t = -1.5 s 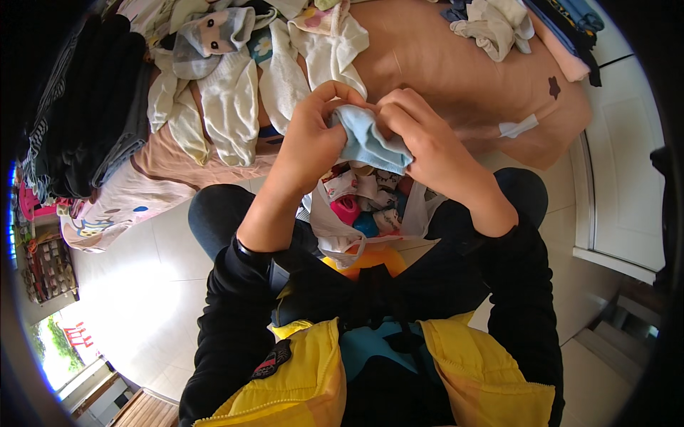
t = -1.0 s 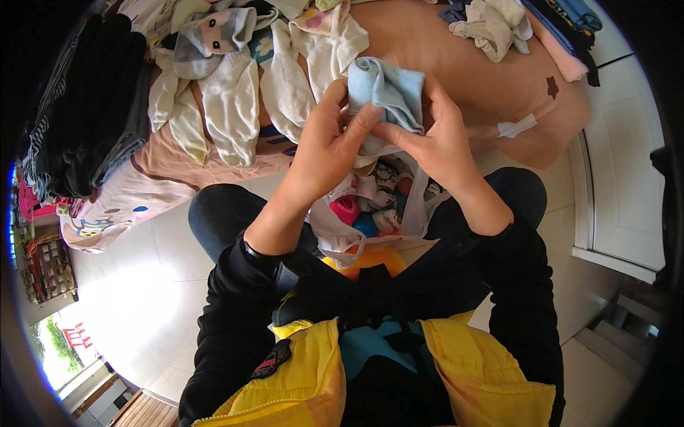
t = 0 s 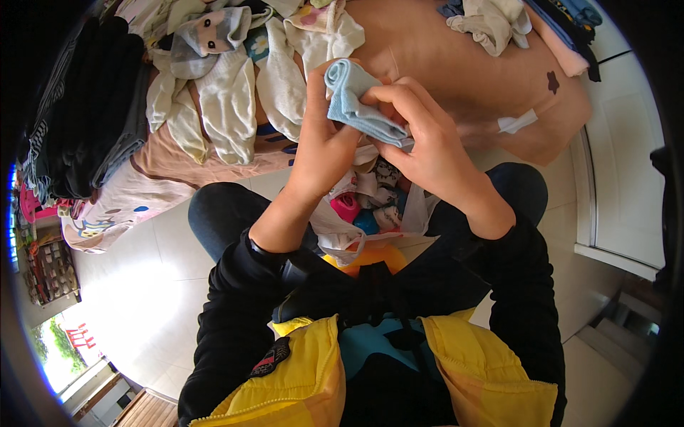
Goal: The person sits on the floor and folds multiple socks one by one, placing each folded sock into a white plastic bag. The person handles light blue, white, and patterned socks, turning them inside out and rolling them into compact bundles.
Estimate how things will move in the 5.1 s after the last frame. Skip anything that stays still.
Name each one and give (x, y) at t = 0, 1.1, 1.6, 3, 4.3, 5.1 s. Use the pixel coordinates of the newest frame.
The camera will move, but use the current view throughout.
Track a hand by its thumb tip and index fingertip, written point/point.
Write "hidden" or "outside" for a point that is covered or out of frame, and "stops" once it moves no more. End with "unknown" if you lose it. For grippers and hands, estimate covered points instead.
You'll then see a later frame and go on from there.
light blue sock bundle: (358, 105) (358, 94) (363, 82) (388, 104) (348, 87) (349, 84)
left hand: (366, 120)/(350, 66) (344, 100)/(332, 59) (345, 96)/(333, 59) (336, 97)/(359, 82) (368, 97)/(333, 61) (379, 108)/(320, 39)
right hand: (376, 138)/(370, 99) (384, 124)/(376, 107) (401, 102)/(398, 88) (426, 82)/(426, 85) (383, 134)/(379, 124) (387, 115)/(385, 107)

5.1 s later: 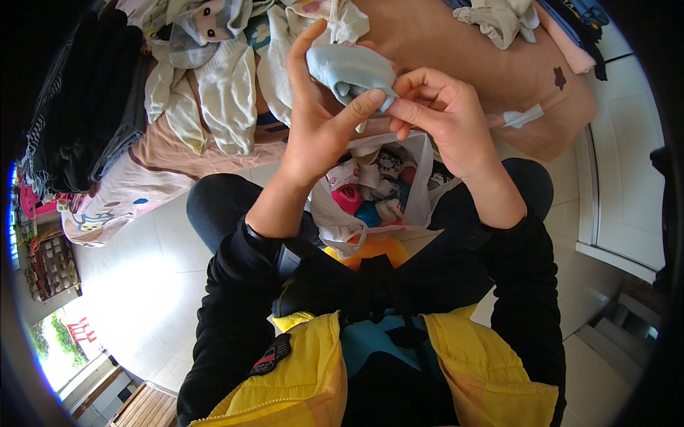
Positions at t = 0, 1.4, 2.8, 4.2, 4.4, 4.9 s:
light blue sock bundle: (353, 73) (374, 87) (361, 86) (353, 95) (356, 92) (391, 107)
left hand: (384, 98)/(323, 27) (360, 94)/(371, 71) (390, 99)/(355, 70) (390, 103)/(382, 89) (388, 107)/(378, 84) (398, 117)/(389, 73)
right hand: (391, 105)/(390, 97) (403, 100)/(410, 87) (394, 113)/(401, 87) (366, 138)/(374, 130) (368, 141)/(370, 130) (403, 99)/(401, 79)

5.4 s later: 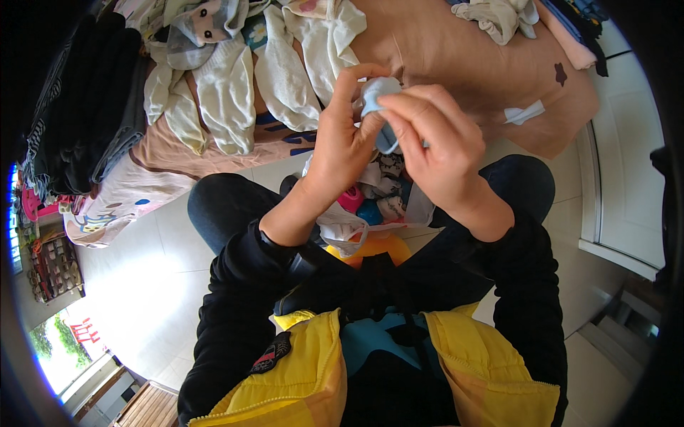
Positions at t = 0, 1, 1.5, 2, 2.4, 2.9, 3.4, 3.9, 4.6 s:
light blue sock bundle: (382, 105) (404, 61) (380, 81) (395, 85) (402, 87) (389, 101) (382, 98) (373, 84) (374, 99)
left hand: (384, 108)/(380, 76) (367, 89)/(335, 43) (370, 98)/(355, 53) (368, 102)/(348, 73) (366, 108)/(346, 92) (371, 105)/(358, 71) (357, 107)/(350, 84) (349, 97)/(326, 79) (365, 97)/(350, 79)
right hand: (392, 113)/(390, 99) (418, 83)/(435, 64) (388, 100)/(398, 72) (401, 95)/(407, 71) (414, 88)/(423, 68) (393, 106)/(393, 84) (395, 109)/(399, 85) (413, 91)/(417, 73) (389, 112)/(393, 83)

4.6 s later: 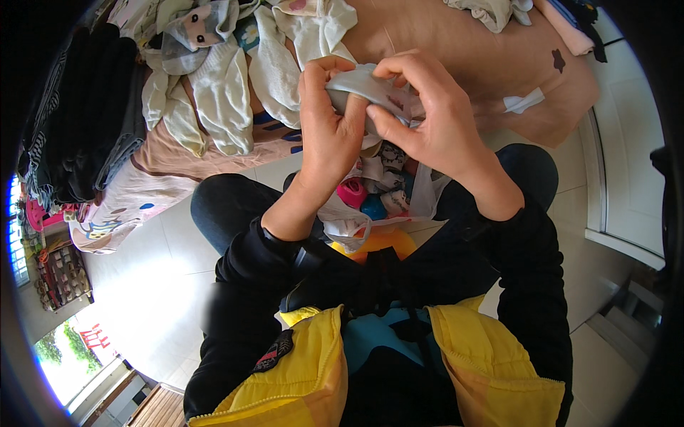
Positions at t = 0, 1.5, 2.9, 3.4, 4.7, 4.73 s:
light blue sock bundle: (369, 93) (345, 81) (355, 82) (375, 75) (382, 59) (381, 58)
left hand: (360, 91)/(344, 74) (365, 87)/(348, 70) (333, 73)/(336, 60) (341, 73)/(318, 57) (339, 75)/(337, 69) (332, 74)/(334, 68)
right hand: (384, 105)/(386, 76) (386, 93)/(386, 83) (394, 93)/(391, 86) (391, 96)/(382, 105) (399, 74)/(401, 90) (396, 77)/(401, 93)

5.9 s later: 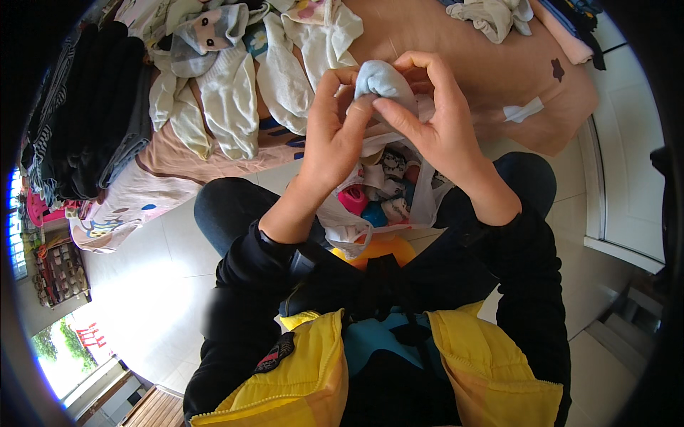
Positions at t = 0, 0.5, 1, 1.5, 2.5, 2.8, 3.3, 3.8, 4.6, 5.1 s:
light blue sock bundle: (384, 86) (403, 92) (400, 92) (405, 90) (403, 101) (398, 103) (381, 91) (399, 83) (406, 88) (382, 70)
left hand: (372, 94)/(361, 81) (372, 103)/(364, 98) (375, 99)/(366, 85) (372, 95)/(363, 85) (377, 102)/(362, 108) (375, 113)/(365, 97) (359, 97)/(339, 80) (363, 96)/(346, 78) (375, 92)/(367, 82) (360, 80)/(359, 63)
right hand: (379, 106)/(396, 74) (407, 96)/(417, 74) (400, 97)/(403, 76) (410, 88)/(408, 69) (401, 104)/(410, 85) (397, 107)/(399, 90) (396, 98)/(392, 73) (408, 89)/(412, 67) (404, 91)/(413, 74) (404, 80)/(398, 64)

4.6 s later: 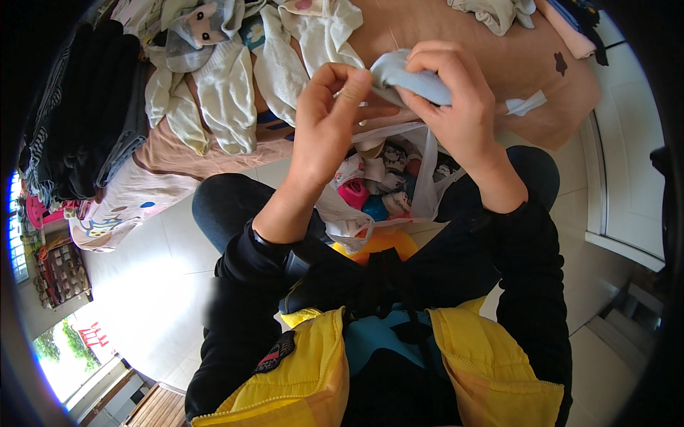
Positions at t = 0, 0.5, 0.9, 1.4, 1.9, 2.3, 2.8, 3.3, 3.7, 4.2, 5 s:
light blue sock bundle: (407, 79) (382, 62) (390, 81) (369, 79) (379, 88) (374, 88) (372, 93) (374, 88) (379, 88) (378, 87) (381, 69)
left hand: (375, 83)/(367, 73) (360, 71)/(358, 55) (388, 103)/(366, 59) (383, 99)/(355, 57) (387, 112)/(380, 77) (380, 105)/(368, 83) (369, 94)/(359, 88) (381, 103)/(368, 85) (381, 108)/(378, 81) (374, 102)/(381, 77) (406, 119)/(354, 40)
right hand: (405, 83)/(414, 65) (406, 72)/(399, 55) (400, 86)/(400, 56) (403, 101)/(406, 59) (403, 99)/(407, 69) (405, 100)/(407, 75) (401, 106)/(390, 86) (409, 99)/(405, 82) (411, 93)/(414, 79) (416, 76)/(422, 68) (406, 91)/(421, 65)

